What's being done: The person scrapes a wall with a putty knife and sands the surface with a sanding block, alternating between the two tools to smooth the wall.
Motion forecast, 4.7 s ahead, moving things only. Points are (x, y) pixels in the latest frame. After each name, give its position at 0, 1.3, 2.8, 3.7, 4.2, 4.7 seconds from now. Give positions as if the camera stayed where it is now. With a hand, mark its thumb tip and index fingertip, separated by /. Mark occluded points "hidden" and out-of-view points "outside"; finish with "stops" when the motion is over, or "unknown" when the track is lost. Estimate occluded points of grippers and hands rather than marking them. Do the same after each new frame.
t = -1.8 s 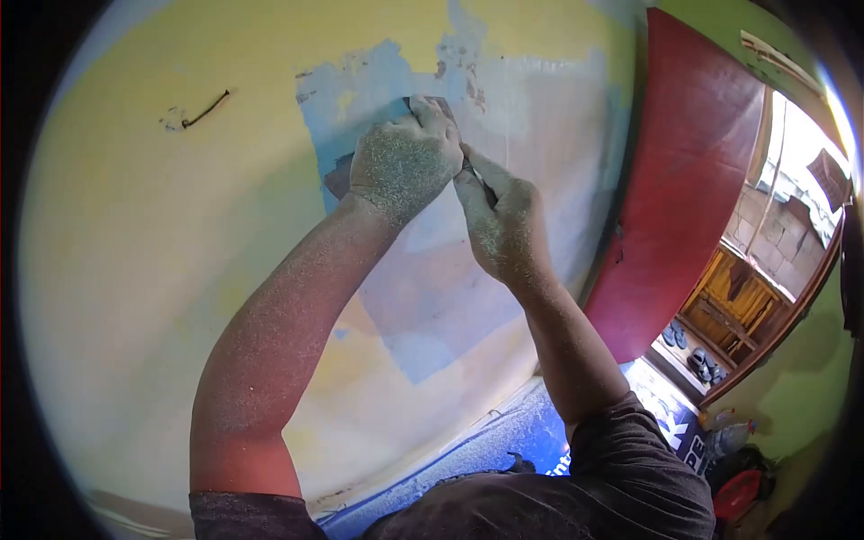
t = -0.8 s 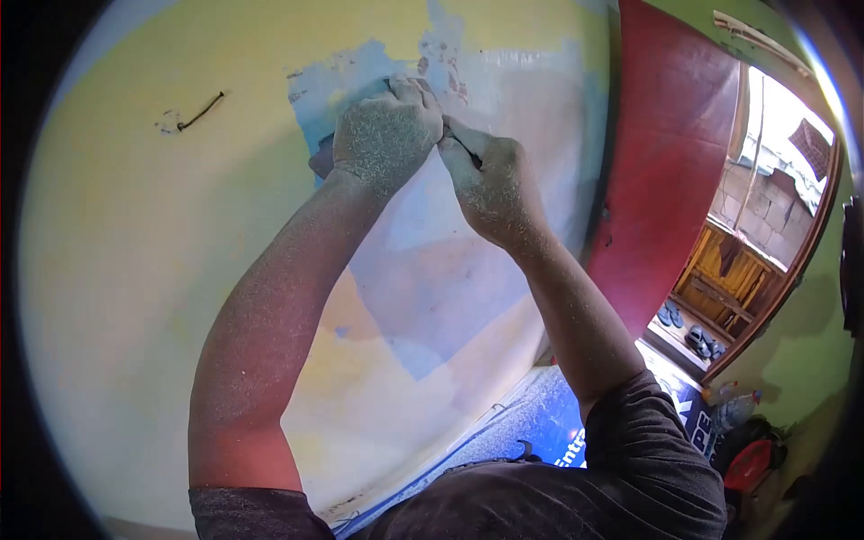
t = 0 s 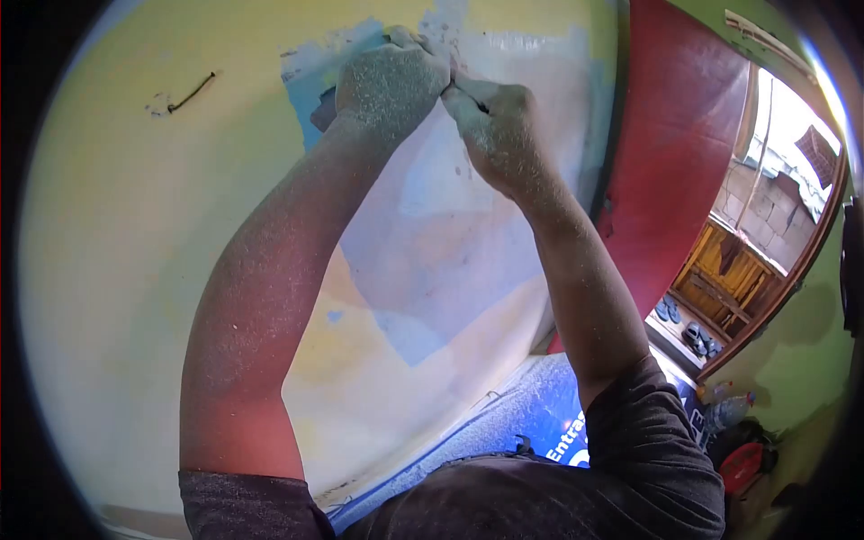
metal putty knife: (451, 82) (420, 81) (472, 349) (403, 389) (436, 352) (407, 328)
folded sandpaper block: (324, 112) (294, 123) (463, 377) (375, 403) (349, 369) (303, 356)
left hand: (405, 62)/(404, 45) (382, 70)/(380, 44) (428, 340)/(447, 367) (380, 406)/(373, 397) (357, 371)/(343, 360) (309, 355)/(292, 348)
right hand: (450, 94)/(443, 89) (425, 100)/(419, 99) (474, 363)/(478, 373) (406, 405)/(413, 398) (451, 368)/(451, 349) (418, 350)/(412, 330)

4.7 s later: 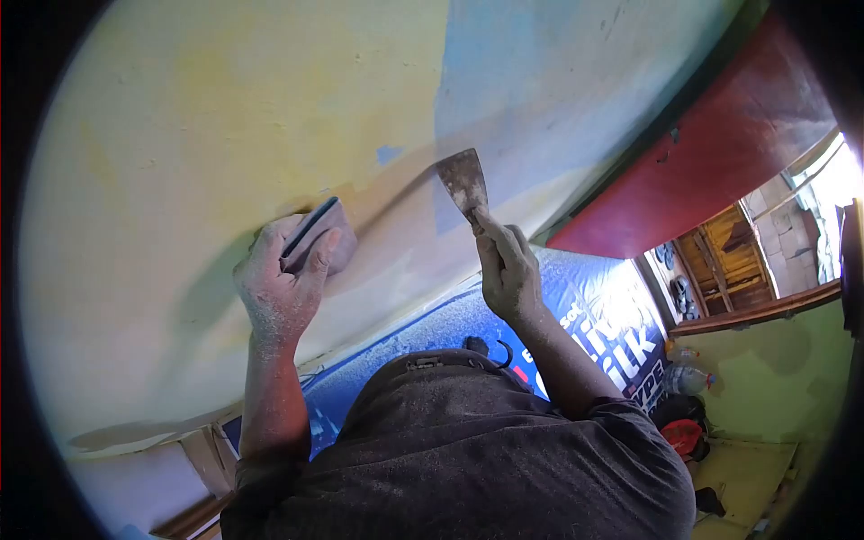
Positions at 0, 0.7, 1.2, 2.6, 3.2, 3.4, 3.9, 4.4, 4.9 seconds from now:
metal putty knife: (474, 207) (470, 194) (469, 192) (484, 154) (475, 172) (476, 173) (478, 168) (498, 91) (498, 72)
right hand: (482, 239)/(482, 211) (478, 228)/(481, 196) (471, 226)/(472, 194) (487, 199)/(487, 154) (477, 218)/(479, 177) (478, 220)/(479, 179) (481, 210)/(481, 170) (499, 156)/(499, 105) (505, 137)/(503, 80)

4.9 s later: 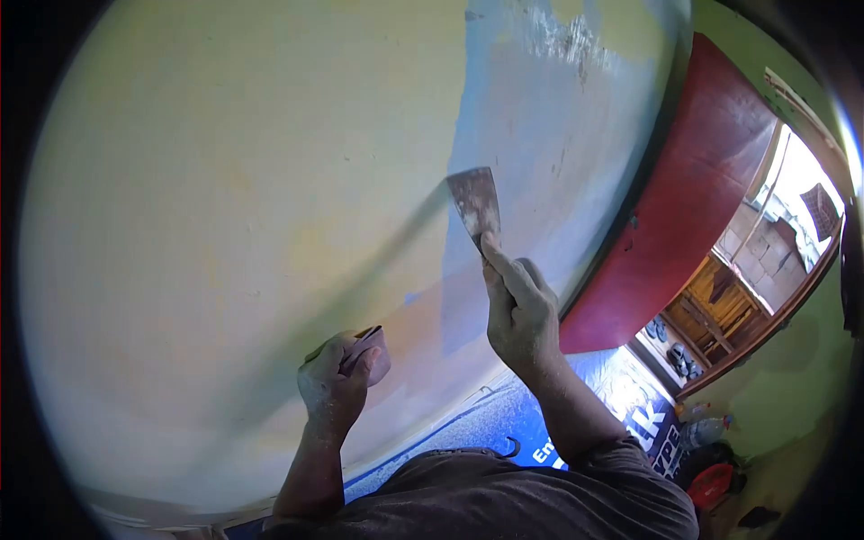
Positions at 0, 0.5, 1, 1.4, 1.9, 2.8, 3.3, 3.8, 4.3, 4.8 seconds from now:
metal putty knife: (483, 229) (494, 174) (500, 194) (499, 179) (506, 156) (510, 146) (508, 139) (518, 94) (508, 143) (512, 94)
right hand: (491, 271)/(487, 235) (505, 227)/(500, 188) (510, 238)/(503, 200) (515, 224)/(506, 187) (520, 204)/(514, 168) (525, 189)/(516, 156) (521, 191)/(514, 154) (532, 146)/(523, 108) (526, 193)/(517, 153) (524, 145)/(517, 105)

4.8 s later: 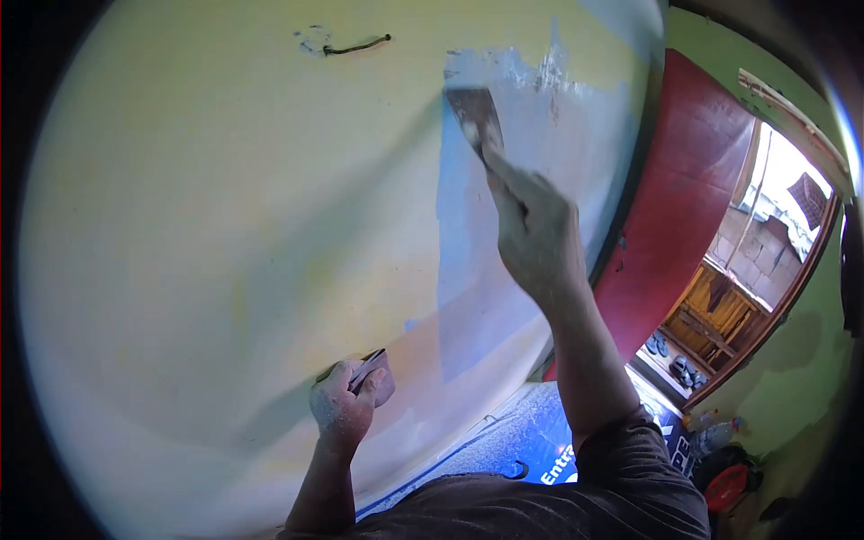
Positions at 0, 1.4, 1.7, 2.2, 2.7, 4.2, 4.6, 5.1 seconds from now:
metal putty knife: (485, 140) (530, 155) (573, 132) (579, 111) (581, 98) (512, 356) (486, 361) (505, 346)
folded sandpaper block: (371, 374) (372, 378) (373, 376) (371, 378) (371, 378) (355, 362) (372, 363) (377, 363)
left hand: (377, 373)/(361, 371) (377, 375)/(360, 368) (378, 374)/(359, 369) (373, 375)/(357, 376) (377, 376)/(357, 378) (347, 354)/(323, 357) (369, 366)/(345, 355) (376, 365)/(352, 353)
right hand: (497, 183)/(490, 149) (540, 185)/(532, 161) (579, 155)/(575, 142) (586, 125)/(583, 119) (583, 110)/(579, 112) (507, 364)/(503, 364) (484, 368)/(483, 364) (496, 351)/(500, 348)

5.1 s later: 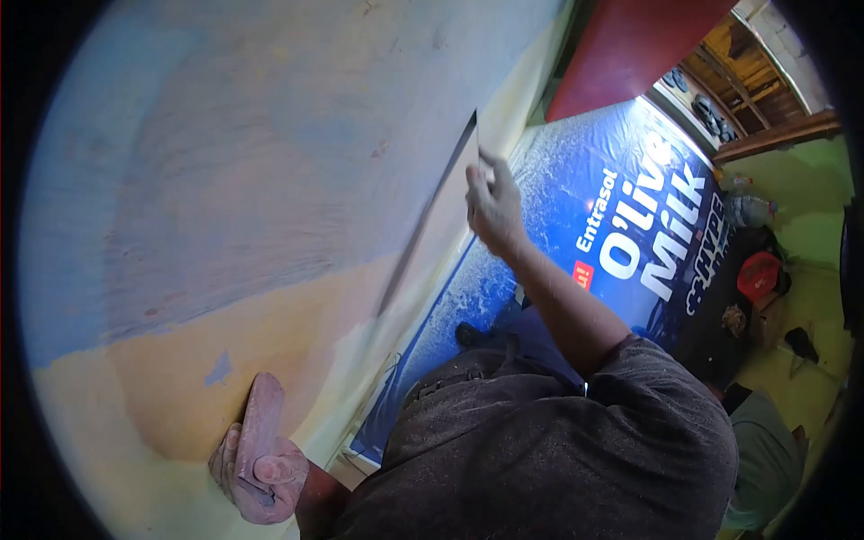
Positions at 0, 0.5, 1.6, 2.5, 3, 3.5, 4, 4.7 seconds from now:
metal putty knife: (479, 148) (486, 145) (485, 153) (482, 149) (466, 192) (439, 284) (441, 277) (467, 253)
folded sandpaper block: (258, 432) (261, 418) (251, 421) (254, 416) (458, 191) (415, 292) (420, 316) (437, 295)
left hand: (254, 468)/(224, 462) (256, 464)/(243, 427) (243, 454)/(224, 434) (244, 452)/(217, 442) (465, 196)/(444, 184) (420, 295)/(407, 278) (422, 327)/(406, 295) (458, 308)/(446, 265)
right hand: (467, 168)/(473, 152) (472, 169)/(483, 149) (477, 181)/(484, 157) (473, 178)/(481, 155) (461, 220)/(466, 189) (445, 305)/(443, 270) (445, 304)/(453, 286) (500, 272)/(488, 247)

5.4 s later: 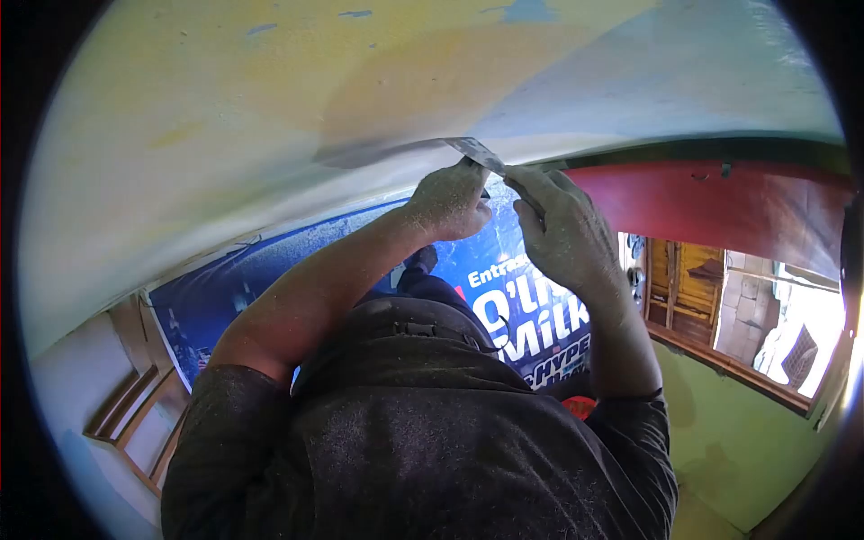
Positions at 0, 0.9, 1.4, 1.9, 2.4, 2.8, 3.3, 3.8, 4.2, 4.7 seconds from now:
metal putty knife: (494, 165) (500, 166) (500, 168) (495, 165) (504, 164) (512, 160) (509, 160) (518, 164) (495, 161) (492, 162)
folded sandpaper block: (482, 194) (478, 199) (479, 196) (475, 193) (485, 192) (488, 196) (482, 201) (493, 204) (472, 204) (467, 203)
left hand: (476, 206)/(486, 160) (479, 211)/(494, 164) (483, 210)/(492, 171) (479, 202)/(483, 171) (486, 203)/(498, 165) (498, 200)/(504, 170) (490, 209)/(498, 176) (503, 208)/(514, 171) (480, 203)/(489, 171) (475, 206)/(482, 174)
right hand: (528, 203)/(515, 170) (515, 203)/(508, 171) (516, 198)/(513, 178) (513, 189)/(511, 174) (518, 190)/(515, 175) (525, 182)/(519, 171) (520, 185)/(516, 170) (528, 190)/(524, 174) (513, 188)/(508, 176) (507, 192)/(505, 173)

